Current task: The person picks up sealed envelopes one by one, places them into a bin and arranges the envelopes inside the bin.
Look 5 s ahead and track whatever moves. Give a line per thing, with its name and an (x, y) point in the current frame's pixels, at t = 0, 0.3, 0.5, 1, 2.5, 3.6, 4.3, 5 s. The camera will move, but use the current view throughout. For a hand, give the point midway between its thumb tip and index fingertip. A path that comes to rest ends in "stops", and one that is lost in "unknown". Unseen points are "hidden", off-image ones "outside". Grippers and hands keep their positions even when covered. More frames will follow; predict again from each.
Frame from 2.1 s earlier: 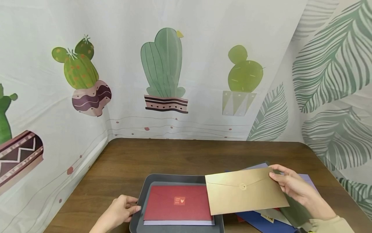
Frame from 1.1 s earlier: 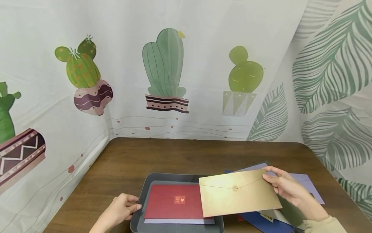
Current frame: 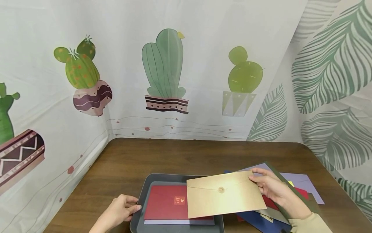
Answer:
gold envelope: (224, 194) (221, 195) (218, 196) (210, 199) (190, 201) (180, 201) (177, 206) (177, 206)
right hand: (244, 174) (240, 176) (237, 176) (228, 178) (210, 182) (204, 184) (222, 174) (253, 173)

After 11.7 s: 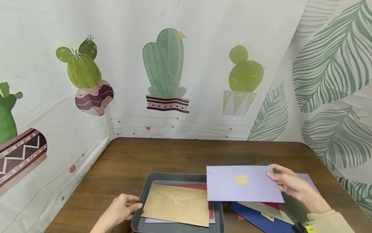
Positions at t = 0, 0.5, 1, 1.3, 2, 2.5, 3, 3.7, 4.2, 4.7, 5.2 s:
lavender envelope with gold sticker: (243, 184) (240, 185) (235, 185) (232, 186) (223, 190) (214, 193) (209, 193) (203, 195) (196, 197) (188, 199) (183, 200)
right hand: (262, 170) (259, 170) (254, 171) (250, 170) (240, 173) (233, 176) (230, 178) (224, 181) (218, 183) (211, 186) (208, 186)

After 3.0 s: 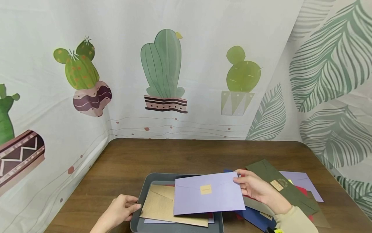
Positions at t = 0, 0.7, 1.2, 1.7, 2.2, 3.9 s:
lavender envelope with gold sticker: (208, 194) (202, 195) (195, 197) (187, 199) (182, 201) (178, 203)
right hand: (229, 177) (223, 181) (217, 183) (209, 186) (207, 186) (241, 178)

